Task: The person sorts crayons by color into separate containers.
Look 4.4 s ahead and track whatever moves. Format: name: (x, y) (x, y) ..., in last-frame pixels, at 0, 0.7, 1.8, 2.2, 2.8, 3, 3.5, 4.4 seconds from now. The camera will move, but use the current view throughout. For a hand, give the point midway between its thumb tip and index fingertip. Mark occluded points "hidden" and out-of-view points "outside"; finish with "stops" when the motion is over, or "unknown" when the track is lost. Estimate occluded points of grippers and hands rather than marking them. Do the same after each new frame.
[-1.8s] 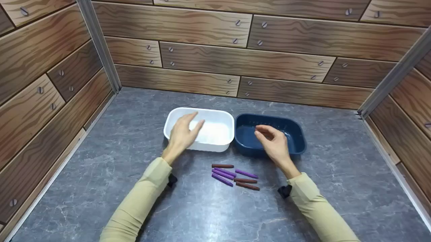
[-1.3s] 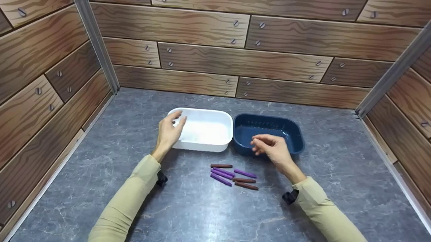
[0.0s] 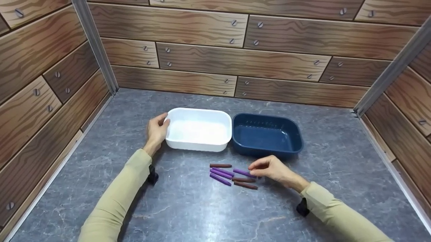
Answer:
brown crayon: (243, 179) (243, 180) (244, 173) (243, 170) (239, 168) (236, 167) (228, 157) (215, 139)
right hand: (255, 173) (255, 181) (254, 175) (254, 172) (251, 171) (249, 169) (242, 160) (229, 144)

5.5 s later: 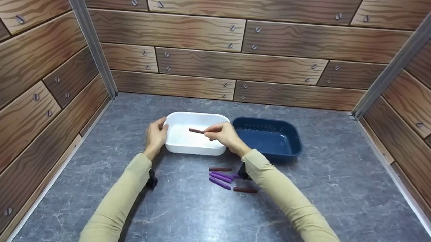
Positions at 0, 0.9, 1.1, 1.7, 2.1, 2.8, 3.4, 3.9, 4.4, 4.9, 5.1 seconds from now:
brown crayon: (198, 131) (193, 131) (194, 131) (194, 136) (194, 138) stops
right hand: (211, 136) (207, 135) (207, 136) (207, 140) (208, 142) (207, 142) (206, 141) (206, 136) (212, 132) (219, 138) (221, 142)

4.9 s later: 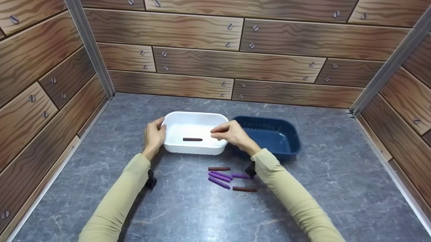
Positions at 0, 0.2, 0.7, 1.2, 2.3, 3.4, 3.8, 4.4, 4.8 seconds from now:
brown crayon: (219, 169) (219, 169) (219, 169) (219, 169) (218, 169) (218, 167) (215, 166) (208, 156) (203, 144)
right hand: (218, 137) (220, 141) (226, 148) (228, 160) (230, 169) (230, 169) (227, 168) (220, 160) (216, 148)

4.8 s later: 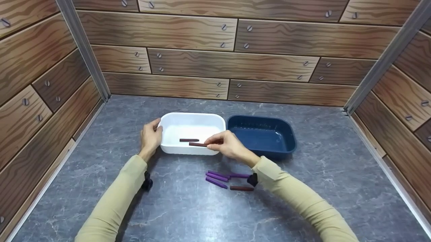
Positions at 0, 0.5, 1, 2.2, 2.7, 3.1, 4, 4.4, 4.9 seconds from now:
brown crayon: (199, 145) (195, 136) (190, 132) (188, 135) stops
right hand: (212, 148) (208, 141) (203, 136) (202, 139) (202, 140) (202, 140) (200, 133) (204, 135) (215, 138)

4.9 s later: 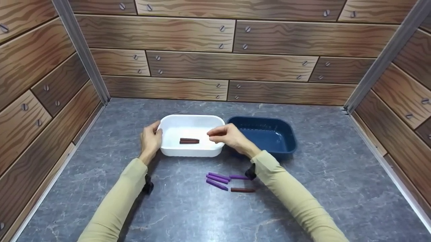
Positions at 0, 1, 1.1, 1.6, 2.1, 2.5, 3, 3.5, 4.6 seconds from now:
brown crayon: (242, 190) (242, 190) (242, 190) (242, 190) (242, 190) (243, 189) (243, 189) (242, 188) (228, 171)
right hand: (215, 140) (245, 155) (245, 158) (250, 177) (253, 185) (255, 190) (254, 193) (253, 190) (241, 173)

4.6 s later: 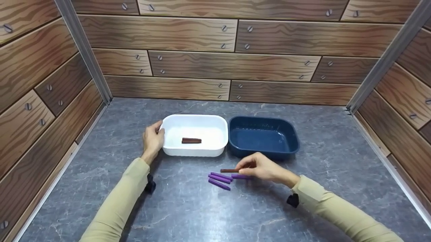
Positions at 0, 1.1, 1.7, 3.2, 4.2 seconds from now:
brown crayon: (231, 171) (211, 147) (203, 136) (193, 128) (192, 136)
right hand: (243, 173) (224, 151) (217, 141) (206, 133) (206, 140)

